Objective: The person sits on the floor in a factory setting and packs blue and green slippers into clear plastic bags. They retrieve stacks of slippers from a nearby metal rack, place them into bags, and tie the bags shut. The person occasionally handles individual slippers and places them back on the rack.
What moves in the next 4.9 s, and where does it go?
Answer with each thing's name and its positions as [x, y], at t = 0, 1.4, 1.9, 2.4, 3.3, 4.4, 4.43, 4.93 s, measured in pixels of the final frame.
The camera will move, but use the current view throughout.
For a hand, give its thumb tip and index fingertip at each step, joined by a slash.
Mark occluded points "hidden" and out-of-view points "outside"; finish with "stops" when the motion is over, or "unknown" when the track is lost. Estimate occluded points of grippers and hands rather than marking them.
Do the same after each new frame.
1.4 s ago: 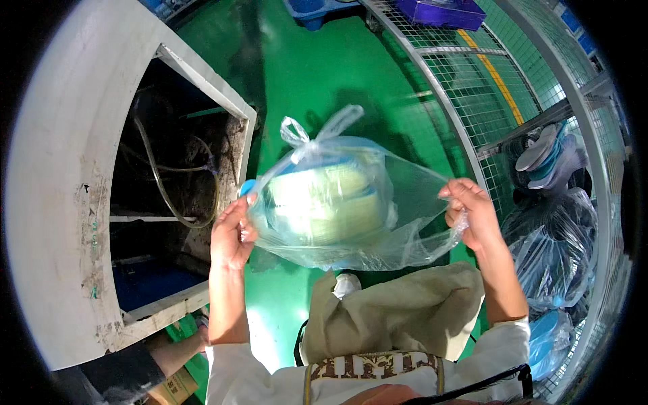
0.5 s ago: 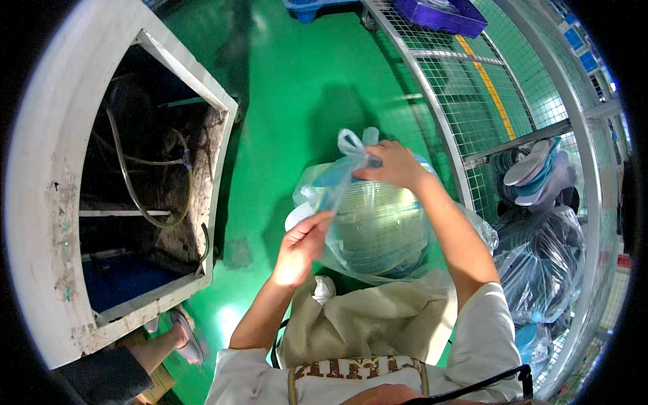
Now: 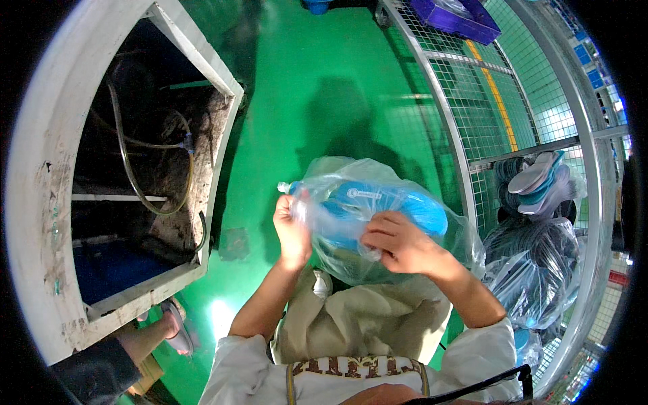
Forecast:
clear plastic bag of insoles: [375, 218] [424, 230] [386, 214] [379, 211] [373, 227] [427, 141] [431, 124] [346, 80]
white insole with handwriting: hidden hidden hidden [308, 197] [288, 176] hidden hidden [242, 105]
left hand: [304, 198]/[304, 207] [295, 189]/[293, 204] [316, 196]/[314, 208] [328, 210]/[328, 210] [299, 201]/[300, 196] [259, 77]/[264, 79] [259, 64]/[262, 67] [284, 58]/[282, 63]
right hand: [378, 253]/[368, 240] [511, 211]/[504, 221] [407, 203]/[417, 181] [389, 205]/[399, 195] [380, 228]/[378, 222] [536, 156]/[532, 161] [543, 145]/[538, 147] [456, 61]/[457, 56]

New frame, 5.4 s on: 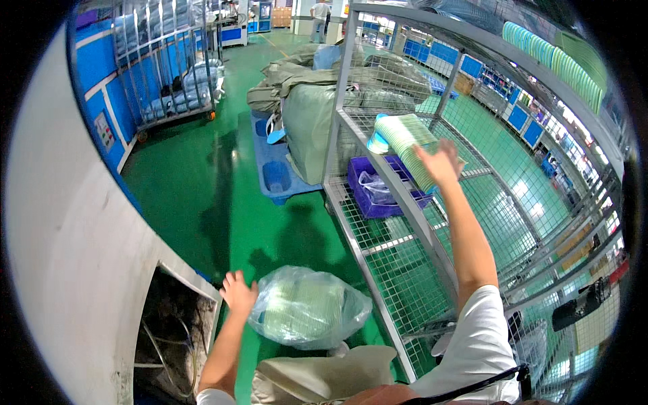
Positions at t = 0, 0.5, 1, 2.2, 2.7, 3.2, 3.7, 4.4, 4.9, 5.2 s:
clear plastic bag of insoles: [307, 307] [307, 307] [307, 307] [295, 316] [287, 325] [297, 333] [262, 317] [311, 307] [316, 306] [341, 306]
white insole with handwriting: hidden hidden hidden hidden hidden [244, 280] hidden hidden hidden [281, 350]
large stack of green and blue insoles: [415, 145] [415, 162] [331, 186] [307, 308] [295, 299] [307, 302] [312, 298] [270, 295] [262, 295] [326, 336]
left hand: [255, 285]/[240, 273] [393, 122]/[373, 120] [270, 202]/[264, 181] [253, 270]/[254, 269] [249, 270]/[242, 269] [256, 289]/[263, 284] [235, 277]/[234, 280] [239, 286]/[242, 288] [255, 292]/[262, 297] [284, 328]/[288, 332]
right hand: [414, 157]/[440, 142] [438, 165]/[437, 170] [381, 202]/[388, 179] [330, 317]/[339, 301] [312, 292]/[328, 281] [322, 294]/[303, 296] [309, 289]/[291, 291] [274, 293]/[255, 293] [290, 294]/[274, 294] [320, 318]/[305, 327]

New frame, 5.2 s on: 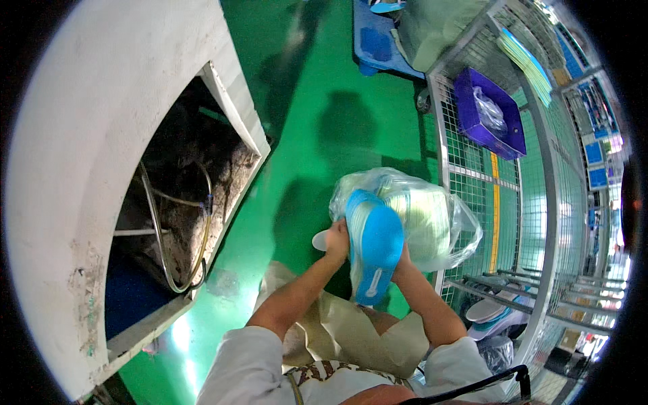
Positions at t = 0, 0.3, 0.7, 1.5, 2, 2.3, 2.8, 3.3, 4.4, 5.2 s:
clear plastic bag of insoles: [413, 218] [414, 212] [418, 211] [398, 212] [392, 214] [401, 208] [381, 224] stops
white insole with handwriting: [322, 241] [322, 238] [321, 235] [320, 226] [314, 238] [309, 245] [334, 203] [386, 184] [361, 182] [294, 201]
large stack of green and blue insoles: [375, 243] [385, 246] [393, 246] [387, 221] [386, 220] [389, 240] [410, 243] [394, 233] [381, 229] [393, 239]
left hand: [338, 216]/[338, 221] [333, 223]/[333, 220] [344, 225]/[343, 218] [335, 241]/[334, 247] [338, 241]/[335, 252] [341, 239]/[334, 238] [371, 239]/[367, 225] [409, 249]/[411, 238] [400, 246]/[402, 230] [323, 221]/[321, 219]
right hand: [392, 222]/[366, 224] [404, 225]/[378, 226] [440, 266]/[422, 247] [410, 212]/[434, 202] [409, 214]/[436, 203] [408, 245]/[436, 218] [425, 249]/[460, 231] [443, 245]/[462, 216] [383, 250]/[380, 231] [495, 63]/[517, 31]

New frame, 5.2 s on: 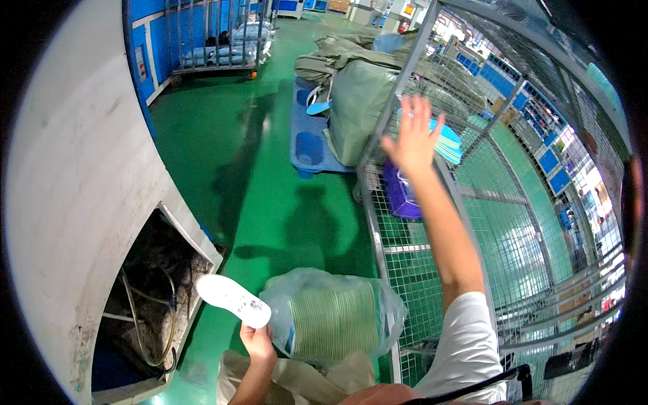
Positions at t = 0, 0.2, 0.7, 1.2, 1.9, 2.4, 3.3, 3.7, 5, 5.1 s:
clear plastic bag of insoles: [332, 314] [332, 314] [332, 314] [332, 314] [332, 314] [334, 316] [323, 331] [319, 321] [313, 321] [312, 320]
white insole with handwriting: [234, 300] [223, 302] [223, 318] [272, 321] [307, 299] [239, 313] [275, 259] [318, 257] [298, 286] [300, 289]
large stack of green and blue insoles: [334, 321] [334, 321] [334, 321] [334, 321] [334, 321] [343, 311] [326, 333] [342, 321] [326, 327] [325, 318]
small stack of blue and white insoles: [444, 141] [429, 136] [319, 273] [342, 308] [282, 325] hidden hidden hidden hidden hidden
left hand: [260, 315]/[258, 314] [250, 320]/[249, 317] [242, 317]/[245, 316] [311, 335]/[312, 327] [336, 349]/[336, 339] [281, 337]/[282, 329] [305, 291]/[307, 285] [337, 304]/[341, 292] [312, 322]/[314, 297] [330, 330]/[335, 311]
right hand: [388, 146]/[401, 107] [414, 137]/[416, 111] [335, 283]/[365, 254] [328, 315]/[343, 309] [317, 327]/[309, 319] [317, 339]/[322, 322] [371, 289]/[369, 289] [368, 314]/[373, 307] [338, 301]/[338, 289] [342, 300]/[342, 289]

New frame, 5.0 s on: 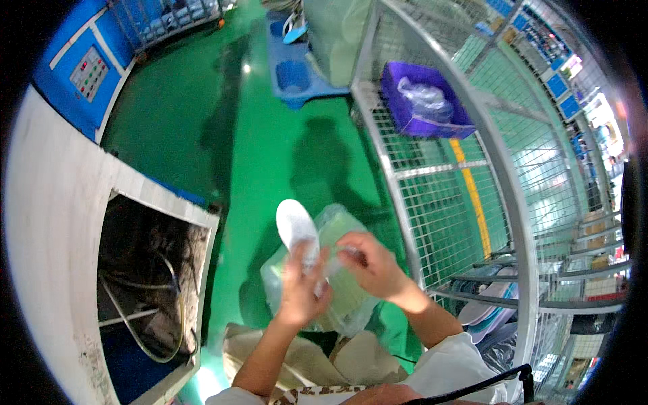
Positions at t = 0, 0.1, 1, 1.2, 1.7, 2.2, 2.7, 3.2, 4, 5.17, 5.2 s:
clear plastic bag of insoles: [326, 273] [325, 272] [327, 273] [335, 263] [346, 258] [368, 302] [373, 375] outside outside stops
white insole with handwriting: [300, 238] [304, 241] [290, 231] [300, 235] hidden hidden hidden outside outside stops
large stack of green and blue insoles: [342, 278] [341, 268] [331, 293] [346, 270] [357, 311] [368, 349] [377, 382] outside outside outside outside
left hand: [324, 279]/[321, 249] [345, 285]/[348, 262] [325, 259]/[329, 264] [343, 249]/[343, 250] [320, 246]/[326, 236] [372, 281]/[370, 273] [422, 369]/[411, 372] outside outside outside outside
right hand: [348, 254]/[346, 240] [353, 253]/[351, 239] [344, 286]/[343, 260] [437, 340]/[446, 328] [496, 403]/[519, 394] outside outside outside unknown

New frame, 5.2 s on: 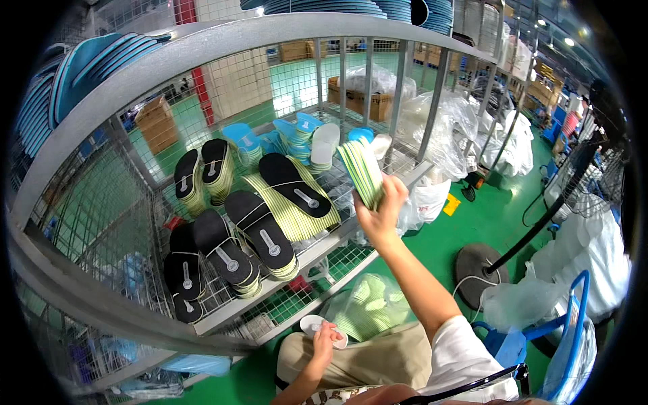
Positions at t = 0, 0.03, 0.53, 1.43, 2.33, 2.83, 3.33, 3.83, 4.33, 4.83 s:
small stack of blue insoles with logo: [361, 172] [368, 180] [440, 241] [398, 243] [388, 216] [381, 213] [393, 223] [378, 251] [371, 299] [358, 277]
thin rubber band: hidden hidden hidden hidden hidden hidden hidden [407, 233] [402, 267] [358, 297]
left hand: [325, 322]/[335, 326] [324, 323]/[334, 327] [350, 317]/[351, 321] [390, 244]/[390, 220] [388, 226]/[377, 211] [386, 219]/[377, 202] [377, 227]/[399, 213] [364, 255]/[380, 244] [375, 292]/[374, 277] [363, 293]/[338, 260]
right hand: [355, 193]/[376, 167] [360, 199]/[382, 176] [419, 263]/[454, 254] [410, 266]/[432, 235] [418, 129]/[418, 130] [436, 127]/[438, 127] [414, 209]/[410, 205] [429, 212]/[428, 221] [409, 296]/[381, 260] [382, 292]/[371, 256]

